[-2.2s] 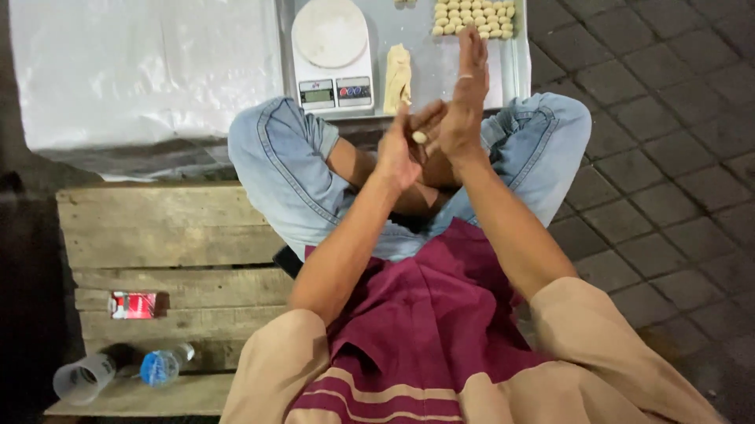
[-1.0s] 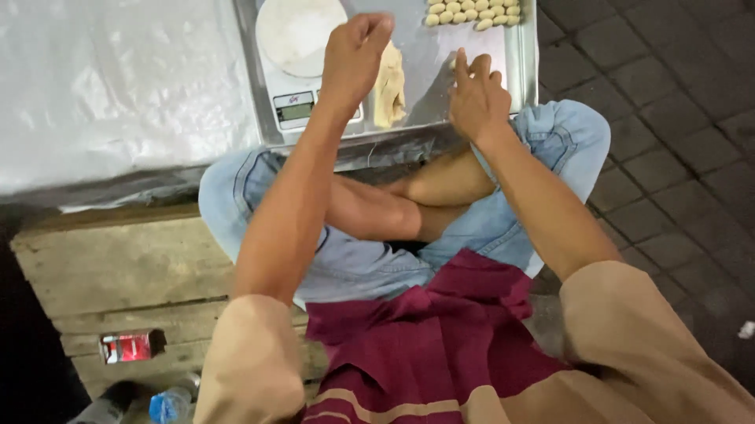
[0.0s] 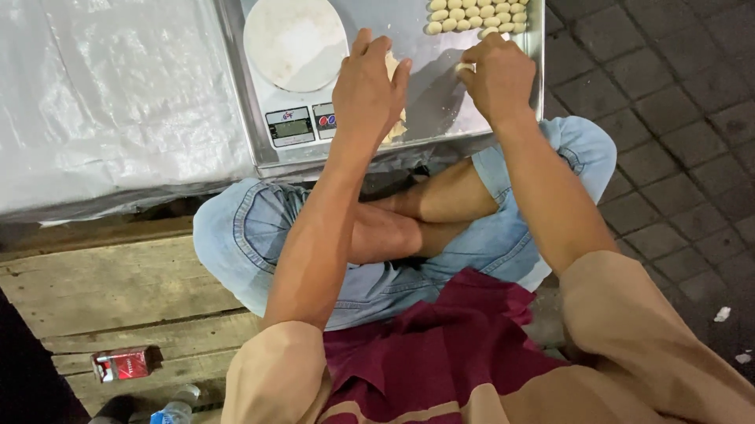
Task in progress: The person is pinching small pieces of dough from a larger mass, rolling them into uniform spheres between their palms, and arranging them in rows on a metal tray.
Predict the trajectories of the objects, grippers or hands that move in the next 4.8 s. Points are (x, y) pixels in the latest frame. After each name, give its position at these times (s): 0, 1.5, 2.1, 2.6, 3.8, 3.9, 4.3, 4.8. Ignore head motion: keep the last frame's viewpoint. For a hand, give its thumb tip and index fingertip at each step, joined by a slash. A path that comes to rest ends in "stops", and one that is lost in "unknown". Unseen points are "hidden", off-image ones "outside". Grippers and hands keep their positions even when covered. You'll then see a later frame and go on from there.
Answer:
large dough log: (396, 100) (406, 79) (415, 86) stops
small dough ball: (462, 69) (475, 32) stops
small dough ball: hidden hidden hidden (424, 50) (419, 51) (416, 52) (400, 46) (405, 42)
left hand: (405, 64)/(388, 45) (416, 86)/(392, 64) (415, 83)/(405, 61) (398, 69)/(390, 55) (318, 50)/(315, 45) (318, 53)/(315, 48) (392, 50)/(395, 43) (401, 43)/(403, 32)
right hand: (465, 68)/(465, 61) (406, 68)/(409, 64) (418, 66)/(421, 62) (427, 45)/(428, 41) (411, 58)/(409, 45) (407, 56)/(406, 46) (402, 47)/(398, 48) (410, 43)/(409, 45)

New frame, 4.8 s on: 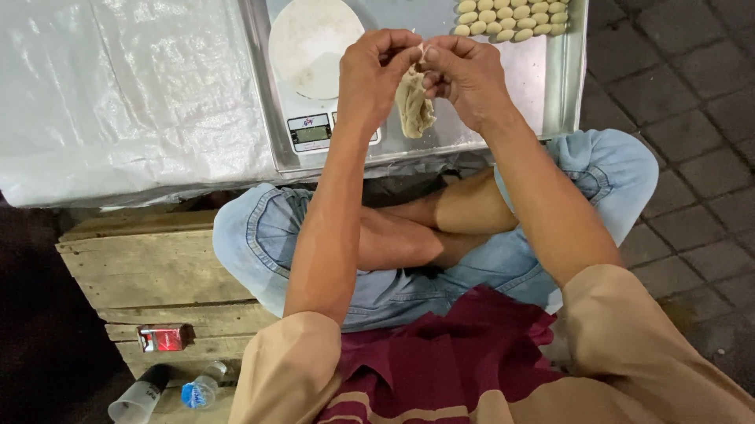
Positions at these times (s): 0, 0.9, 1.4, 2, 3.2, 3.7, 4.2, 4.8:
left hand: (417, 52)/(419, 41) (415, 48)/(415, 44) (418, 48)/(415, 35) (421, 47)/(430, 48) (420, 38)/(433, 40) (438, 79)/(468, 44) (421, 138)/(468, 66) (401, 195)/(405, 115)
right hand: (426, 53)/(426, 54) (422, 51)/(414, 48) (432, 49)/(431, 41) (425, 46)/(423, 54) (428, 49)/(432, 44) (453, 66)/(456, 4) (417, 94)/(482, 21) (397, 164)/(452, 82)

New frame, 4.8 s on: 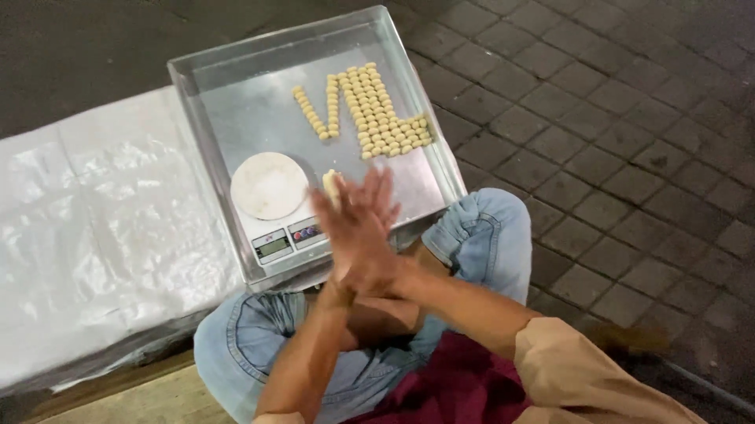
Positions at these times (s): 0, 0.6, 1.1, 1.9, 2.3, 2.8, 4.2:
large dough log: (332, 186) (332, 186) (332, 186) (332, 186) (332, 186) (334, 192) (349, 191)
small dough ball: hidden hidden hidden (345, 194) (391, 150) (381, 155) (381, 154)
left hand: (340, 251)/(329, 200) (348, 238)/(341, 185) (328, 187)/(357, 170) (307, 177)/(348, 158) (321, 173)/(321, 166) (340, 190)/(319, 179) (348, 195)/(346, 177)
right hand: (332, 232)/(349, 172) (351, 208)/(344, 142) (349, 222)/(330, 164) (342, 200)/(336, 184) (386, 150)/(385, 144) (384, 152)/(380, 149) (347, 182)/(355, 184)

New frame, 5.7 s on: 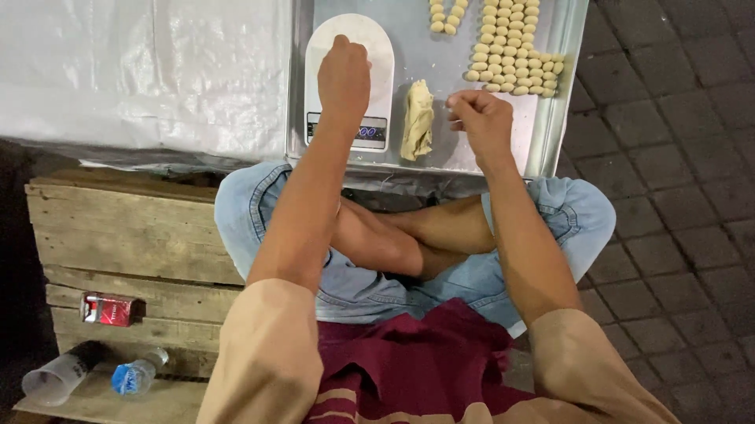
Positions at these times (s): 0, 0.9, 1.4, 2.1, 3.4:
small dough ball: (452, 106) (437, 93) (437, 99) (439, 93) (441, 84)
left hand: (355, 66)/(359, 73) (437, 97)/(439, 86) (433, 106)/(433, 98) (430, 89)/(434, 97) (436, 87)/(442, 84)
right hand: (452, 99)/(448, 98) (445, 93)/(444, 90) (440, 98)/(442, 93) (442, 94)/(446, 87) (445, 85)/(449, 83)

